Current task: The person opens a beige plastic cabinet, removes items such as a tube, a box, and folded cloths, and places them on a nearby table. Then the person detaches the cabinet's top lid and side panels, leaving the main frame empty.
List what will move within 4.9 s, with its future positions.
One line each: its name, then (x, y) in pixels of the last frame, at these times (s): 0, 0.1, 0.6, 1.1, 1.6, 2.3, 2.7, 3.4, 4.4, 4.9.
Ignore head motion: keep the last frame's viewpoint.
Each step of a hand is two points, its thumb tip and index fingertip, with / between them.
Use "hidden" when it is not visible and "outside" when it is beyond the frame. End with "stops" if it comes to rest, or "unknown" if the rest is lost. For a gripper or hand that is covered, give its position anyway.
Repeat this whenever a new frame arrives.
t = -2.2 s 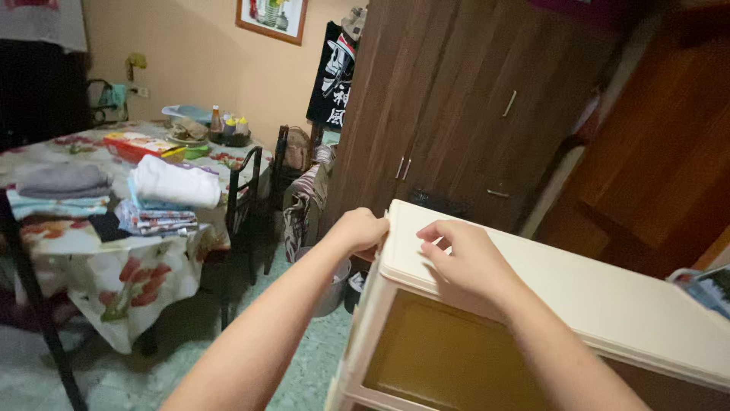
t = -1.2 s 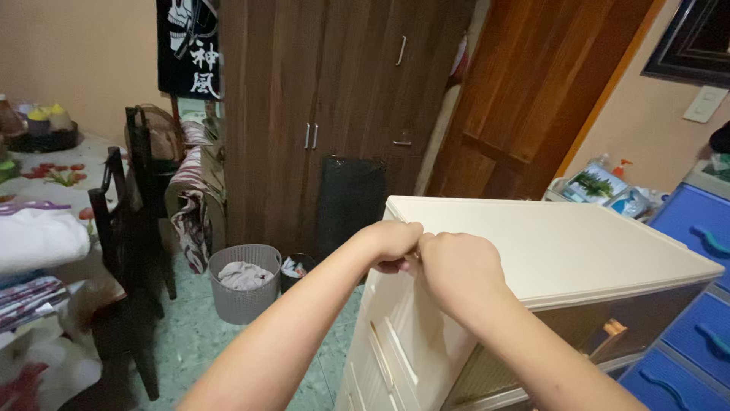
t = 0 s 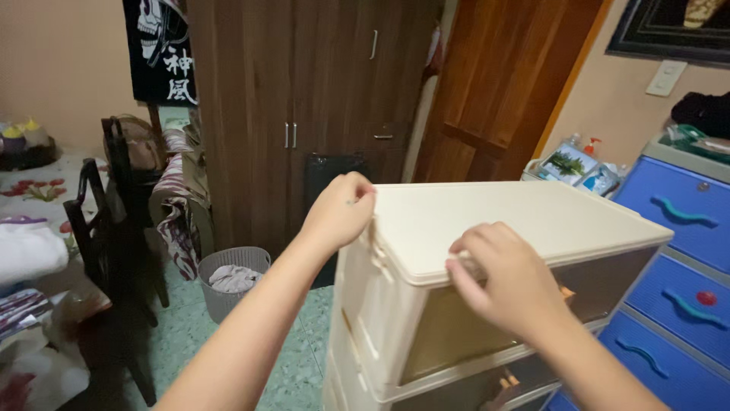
beige plastic cabinet lid: (502, 223) (523, 218) (521, 180) (527, 172) (548, 163) (522, 174) (515, 177) (506, 179) (542, 169) (457, 183)
left hand: (368, 196)/(367, 193) (396, 204)/(386, 200) (522, 198)/(472, 217) (575, 188)/(551, 176) (577, 180)/(559, 182) (563, 183)/(538, 179) (566, 183)/(539, 182) (561, 183)/(535, 178) (546, 161)/(542, 140) (308, 194)/(286, 202)
right hand: (452, 268)/(460, 258) (482, 262)/(483, 246) (655, 260)/(652, 242) (584, 193)/(579, 191) (538, 168)/(540, 194) (521, 174)/(514, 184) (524, 177)/(516, 184) (527, 180)/(528, 189) (583, 158)/(580, 156) (551, 188)/(550, 198)

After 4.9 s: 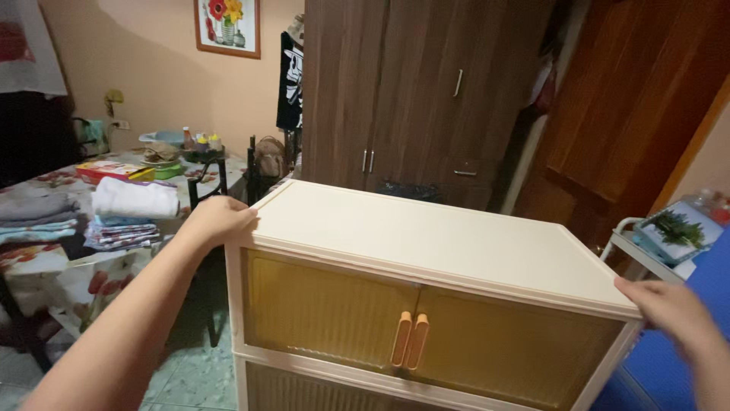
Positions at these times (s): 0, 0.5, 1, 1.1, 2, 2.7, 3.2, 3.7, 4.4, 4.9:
beige plastic cabinet lid: (422, 237) (395, 236) (385, 213) (384, 203) (241, 163) outside outside outside outside outside
left hand: (255, 214)/(247, 217) (234, 206)/(220, 204) (211, 179)/(202, 175) (211, 166)/(199, 162) outside outside outside outside outside outside
right hand: (616, 281)/(622, 297) (594, 277)/(609, 283) (586, 258)/(604, 266) (587, 243)/(601, 256) (446, 176)/(459, 177) (248, 338)/(248, 317) outside outside outside outside

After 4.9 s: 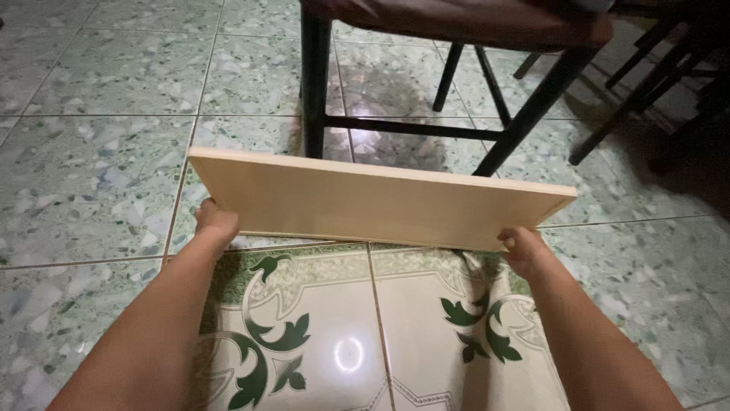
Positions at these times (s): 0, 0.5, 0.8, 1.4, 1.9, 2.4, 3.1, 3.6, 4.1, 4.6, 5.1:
beige plastic cabinet lid: (376, 203) (375, 194) (374, 199) (384, 243) (388, 241) (372, 207) (390, 200) (396, 200) (360, 227) (362, 194) (389, 191)
left hand: (230, 211)/(212, 204) (238, 202)/(219, 191) (244, 206)/(204, 216) (348, 233)/(314, 247) (409, 198)/(401, 210) (380, 161)/(386, 171) (401, 146)/(382, 168) (411, 148)/(367, 186) (423, 170)/(413, 202) (402, 160)/(405, 167) (374, 164)/(389, 149)
right hand: (501, 232)/(505, 222) (499, 231)/(505, 219) (493, 233)/(518, 227) (535, 269)/(524, 264) (570, 319)/(561, 312) (484, 225)/(491, 180) (465, 170)/(461, 165) (480, 192)/(493, 161) (527, 262)/(555, 242) (470, 200)/(476, 152) (455, 173)/(459, 165)

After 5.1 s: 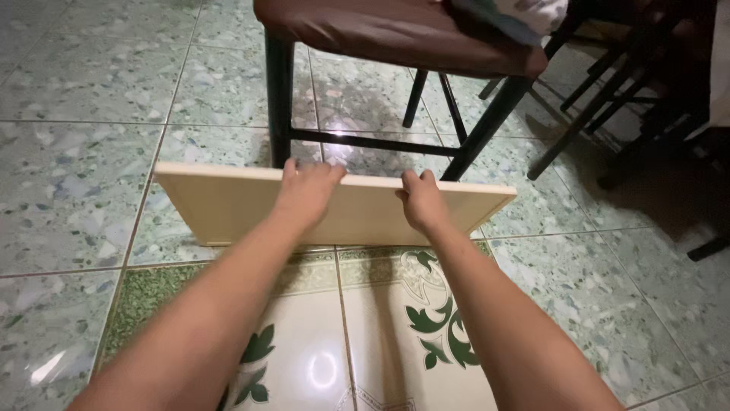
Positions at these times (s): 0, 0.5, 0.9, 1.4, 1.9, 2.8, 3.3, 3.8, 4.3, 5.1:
beige plastic cabinet lid: (336, 209) (329, 207) (332, 214) (320, 217) hidden hidden hidden hidden hidden hidden
left hand: (325, 184)/(339, 171) (324, 170)/(333, 156) (320, 204)/(321, 166) (366, 242)/(406, 169) unknown
right hand: (401, 191)/(405, 184) (402, 199)/(421, 161) (415, 221)/(434, 175) (548, 298)/(575, 226) unknown

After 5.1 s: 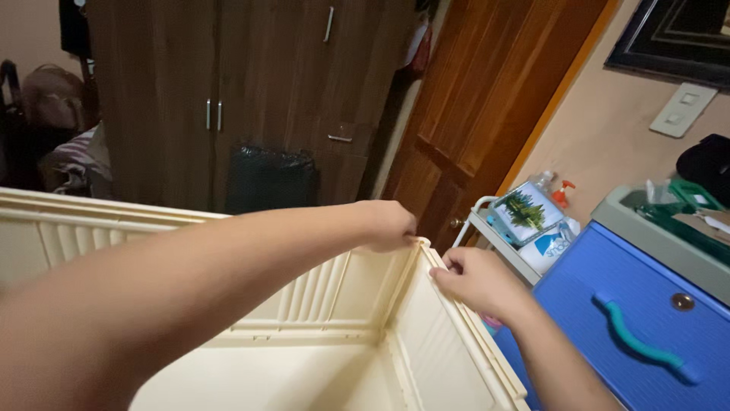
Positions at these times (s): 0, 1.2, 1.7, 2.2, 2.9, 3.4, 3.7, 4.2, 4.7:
beige plastic cabinet side panel: (439, 348) (452, 342) (451, 342) (452, 353) (456, 354) (461, 355) (457, 356) (453, 331) (430, 282)
left hand: (414, 248)/(406, 241) (417, 238)/(406, 235) (415, 241)/(404, 243) (417, 256)/(412, 254) (418, 253)/(413, 256) (417, 256)/(411, 258) (420, 256)/(413, 253) (393, 246)/(401, 232) (435, 310)/(399, 287)
right hand: (435, 275)/(457, 288) (459, 265)/(452, 286) (464, 273)/(457, 280) (435, 262)/(436, 271) (446, 262)/(449, 266) (454, 267)/(458, 271) (451, 265)/(454, 271) (440, 270)/(441, 271) (443, 272)/(461, 265)

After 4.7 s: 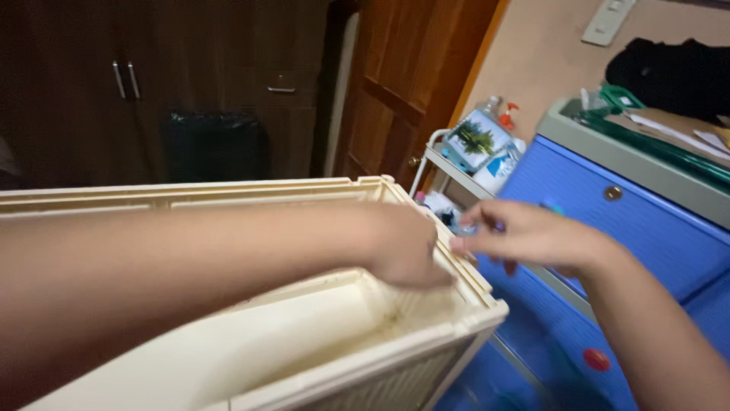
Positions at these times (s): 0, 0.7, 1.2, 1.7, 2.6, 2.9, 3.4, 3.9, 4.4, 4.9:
beige plastic cabinet side panel: (439, 257) (391, 216) (389, 219) (383, 219) (383, 219) (376, 220) stops
left hand: (450, 285)/(406, 264) (413, 287)/(391, 276) (404, 283)/(384, 279) (398, 286)/(382, 285) (395, 287)/(377, 280) (392, 290)/(376, 286) (389, 283)/(375, 282) (382, 279)/(350, 268) (385, 278)/(358, 277) (379, 283)/(360, 272)
right hand: (451, 244)/(463, 234) (392, 253)/(395, 275) (387, 260)/(387, 277) (381, 260)/(385, 279) (384, 257)/(384, 280) (379, 257)/(380, 283) (377, 255)/(379, 279) (414, 295)/(388, 249) (393, 301)/(376, 265) (395, 293)/(383, 283)

